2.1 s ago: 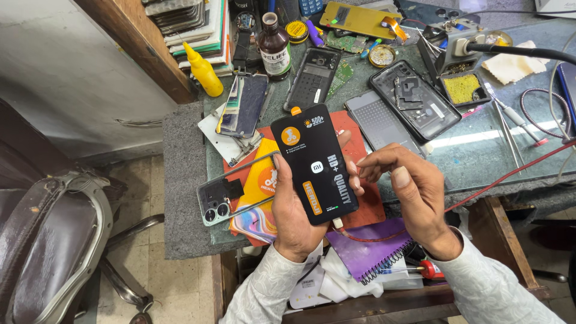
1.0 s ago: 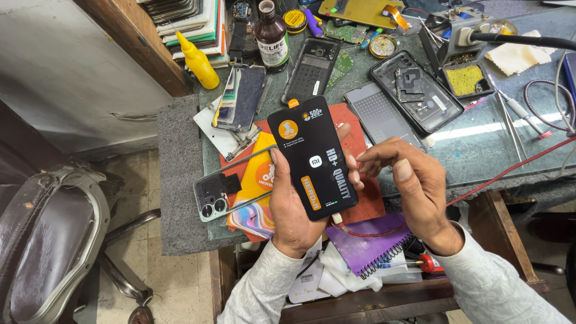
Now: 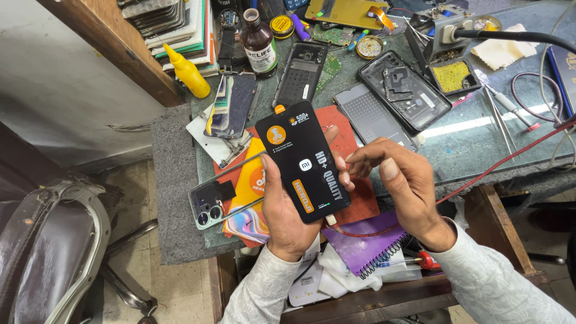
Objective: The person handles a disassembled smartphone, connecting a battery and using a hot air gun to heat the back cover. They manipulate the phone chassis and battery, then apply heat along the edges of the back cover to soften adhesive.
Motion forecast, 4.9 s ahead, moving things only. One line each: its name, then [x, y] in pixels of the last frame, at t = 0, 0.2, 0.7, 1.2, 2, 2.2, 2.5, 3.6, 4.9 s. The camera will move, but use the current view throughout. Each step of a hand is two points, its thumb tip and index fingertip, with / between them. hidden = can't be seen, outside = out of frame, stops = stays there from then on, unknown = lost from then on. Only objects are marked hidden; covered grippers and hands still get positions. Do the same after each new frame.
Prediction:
black smartphone with printed screen film: [303, 162] [304, 162] [303, 161] [303, 160] [313, 162] [347, 156] [311, 183] [289, 195] [289, 195]
gray phone back cover: [374, 122] [374, 122] [374, 122] [374, 122] [374, 122] [374, 122] [374, 122] [374, 122] [341, 153]
left hand: [256, 157]/[328, 132] [258, 156]/[329, 131] [256, 156]/[328, 131] [256, 155]/[330, 129] [248, 164]/[311, 127] [190, 175]/[226, 125] [155, 189]/[181, 148] [211, 182]/[212, 156] [223, 206]/[226, 178]
right hand: [388, 164]/[354, 161] [390, 162]/[354, 161] [389, 161]/[353, 160] [478, 128]/[426, 121] [345, 186]/[356, 151] [369, 192]/[382, 157] [325, 211]/[332, 181] [336, 182]/[360, 156] [362, 202]/[366, 172]

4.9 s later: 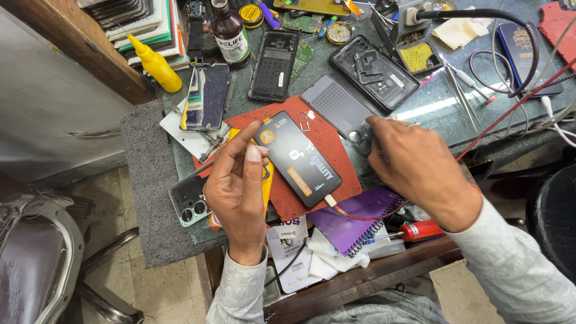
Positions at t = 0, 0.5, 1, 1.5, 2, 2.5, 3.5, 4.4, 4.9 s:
gray phone back cover: [344, 112] [346, 111] [350, 113] [362, 233] [270, 163] [266, 161] [288, 164] [291, 159] [287, 158]
red rotary tool with thin metal tip: [421, 230] [421, 230] [421, 230] [421, 230] [423, 230] [434, 236] [407, 240] [405, 246] [402, 244]
left hand: [256, 150]/[254, 127] [260, 147]/[258, 125] [265, 157]/[261, 134] [357, 240]/[385, 208] [227, 159]/[300, 131] [216, 155]/[288, 126] [247, 150]/[311, 125] [251, 148]/[313, 125] [245, 148]/[308, 125]
right hand: [372, 146]/[373, 118] [357, 151]/[380, 107] [367, 141]/[402, 109] [409, 202]/[405, 174] [422, 240]/[409, 213] [433, 252]/[414, 230] [390, 247]/[382, 207] [395, 249]/[389, 207] [389, 249]/[383, 207]

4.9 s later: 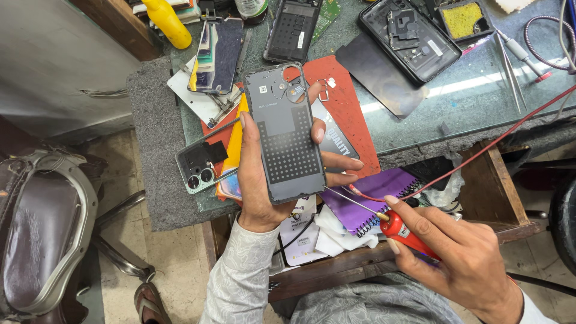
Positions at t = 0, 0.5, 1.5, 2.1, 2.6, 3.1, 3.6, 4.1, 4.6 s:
gray phone back cover: [285, 132] [283, 129] [246, 127] [234, 128] [227, 127] [221, 128] [223, 126] [216, 124] [219, 123]
red rotary tool with thin metal tip: [408, 235] [410, 232] [369, 228] [369, 224] [363, 228] [353, 225] [357, 221] [352, 219] [347, 221]
left hand: [236, 117]/[314, 94] [230, 117]/[307, 86] [195, 136]/[257, 80] [188, 139]/[232, 76] [181, 137]/[222, 72] [176, 141]/[216, 73] [176, 139]/[217, 72] [172, 134]/[210, 73] [175, 133]/[209, 71]
right hand: [394, 244]/[393, 197] [394, 241]/[396, 195] [356, 234]/[358, 189] [354, 229]/[359, 184] [352, 234]/[353, 187] [341, 231]/[344, 184] [342, 227]/[345, 182] [339, 224]/[343, 179] [335, 227]/[338, 180]

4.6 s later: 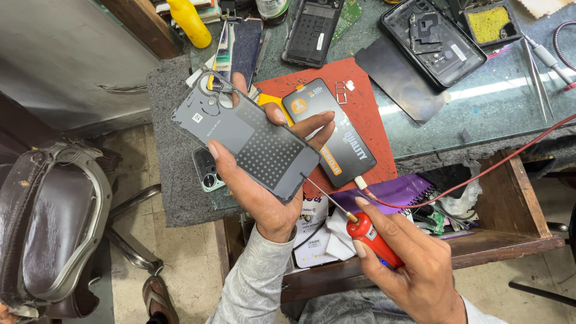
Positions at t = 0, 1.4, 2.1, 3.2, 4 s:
gray phone back cover: [246, 135] [248, 136] [241, 140] [221, 141] [323, 147]
red rotary tool with thin metal tip: [373, 238] [365, 250] [359, 257] [352, 260] [388, 231]
left hand: [204, 146]/[237, 80] [208, 143]/[238, 81] [202, 149]/[223, 85] [186, 158]/[202, 93] [306, 165]/[313, 122]
right hand: [359, 245]/[365, 197] [355, 259]/[354, 209] [348, 264]/[346, 215] [340, 267]/[340, 218] [400, 231]/[376, 197]

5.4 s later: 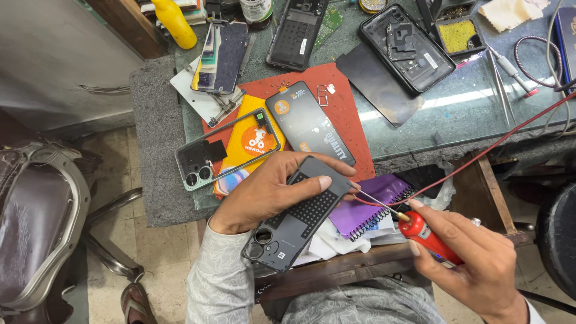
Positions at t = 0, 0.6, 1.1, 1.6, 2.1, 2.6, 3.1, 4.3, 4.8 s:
red rotary tool with thin metal tip: [428, 238] [413, 235] [418, 232] [418, 237] [416, 235] [415, 238] [413, 241] [405, 249] [403, 250]
left hand: [329, 183]/[350, 172] [327, 176]/[346, 164] [327, 172]/[347, 160] [331, 174]/[349, 158] [326, 171]/[344, 153] [326, 169]/[343, 150] [328, 168]/[344, 148] [325, 170]/[341, 148] [320, 170]/[338, 148]
right hand: [414, 240]/[420, 202] [399, 242]/[402, 201] [403, 239]/[408, 198] [401, 247]/[406, 205] [400, 244]/[407, 203] [400, 247]/[406, 205] [398, 251]/[402, 209] [390, 261]/[393, 218] [386, 259]/[389, 217]

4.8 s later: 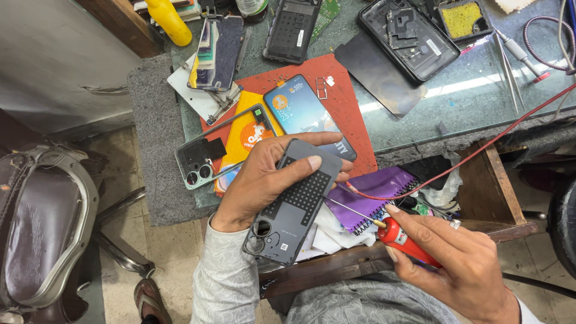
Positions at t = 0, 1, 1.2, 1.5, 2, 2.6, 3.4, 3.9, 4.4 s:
red rotary tool with thin metal tip: [407, 242] [399, 245] [399, 246] [399, 246] [396, 248] [389, 253] [387, 248] stops
left hand: [316, 161]/[336, 138] [311, 161]/[332, 137] [311, 161]/[332, 137] [311, 161]/[332, 137] [310, 160]/[331, 136] [304, 159]/[327, 136] [304, 158]/[326, 133] stops
right hand: [389, 252]/[391, 208] [384, 256]/[387, 215] [384, 257]/[386, 215] [384, 260]/[386, 216] [383, 261]/[382, 217] [377, 266]/[375, 219] stops

